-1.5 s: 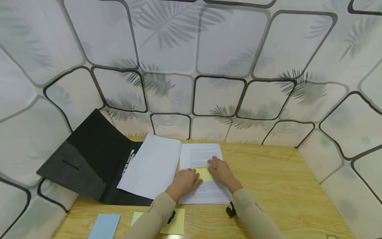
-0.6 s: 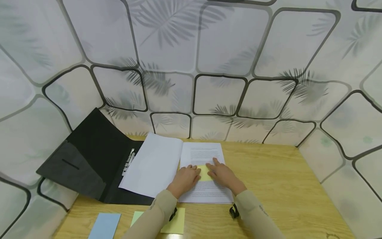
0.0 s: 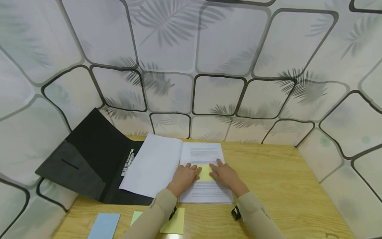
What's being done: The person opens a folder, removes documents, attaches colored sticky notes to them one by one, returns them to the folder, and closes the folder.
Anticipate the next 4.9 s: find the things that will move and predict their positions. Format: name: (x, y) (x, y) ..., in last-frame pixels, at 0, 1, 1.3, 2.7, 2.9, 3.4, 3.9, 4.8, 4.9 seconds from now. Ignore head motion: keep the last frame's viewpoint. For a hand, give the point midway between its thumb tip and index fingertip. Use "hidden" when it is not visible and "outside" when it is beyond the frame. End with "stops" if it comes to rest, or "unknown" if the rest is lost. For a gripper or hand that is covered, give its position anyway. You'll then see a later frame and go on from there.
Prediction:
stack of printed white documents: (202, 162) (202, 162) (202, 162) (194, 169) stops
left hand: (200, 173) (197, 171) (176, 165) (126, 185) (127, 186) (129, 186) (130, 178) (154, 158) (161, 158)

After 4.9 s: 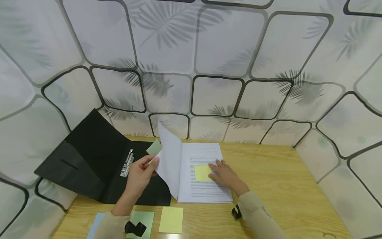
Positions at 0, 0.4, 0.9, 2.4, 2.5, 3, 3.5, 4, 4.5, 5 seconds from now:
stack of printed white documents: (193, 169) (202, 170) (202, 167) (203, 171) (203, 171) (204, 171) (204, 169) (203, 166) (202, 168) (202, 169)
left hand: (160, 158) (182, 162) (204, 172) (177, 174) (178, 173) (181, 173) (182, 172) (181, 172) (178, 171) (145, 169)
right hand: (209, 169) (208, 156) (211, 149) (220, 166) stops

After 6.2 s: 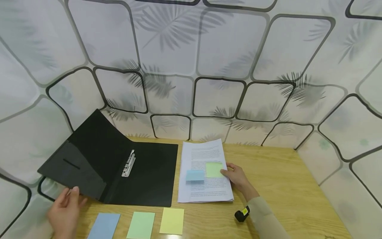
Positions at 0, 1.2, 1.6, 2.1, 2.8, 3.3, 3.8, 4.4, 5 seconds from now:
black folder: (112, 169) (149, 165) (159, 167) stops
left hand: (72, 187) (121, 182) (132, 184) (135, 186) stops

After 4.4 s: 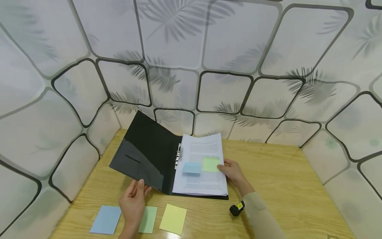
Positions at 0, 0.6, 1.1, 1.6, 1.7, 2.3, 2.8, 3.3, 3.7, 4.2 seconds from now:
left hand: (138, 179) (138, 179) (126, 182) (139, 160) (152, 157) (177, 150) (179, 150) (178, 154) (176, 158) (175, 164)

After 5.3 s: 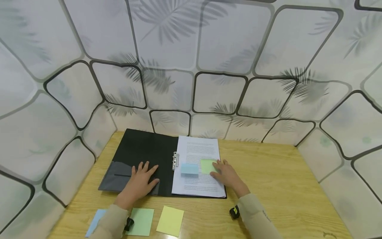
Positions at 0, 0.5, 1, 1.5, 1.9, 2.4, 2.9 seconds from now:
black folder: (162, 164) (161, 165) (161, 164) (162, 164) (166, 164) (170, 167) hidden
left hand: (157, 173) (117, 167) (112, 160) (128, 146) (146, 143) (169, 142) unknown

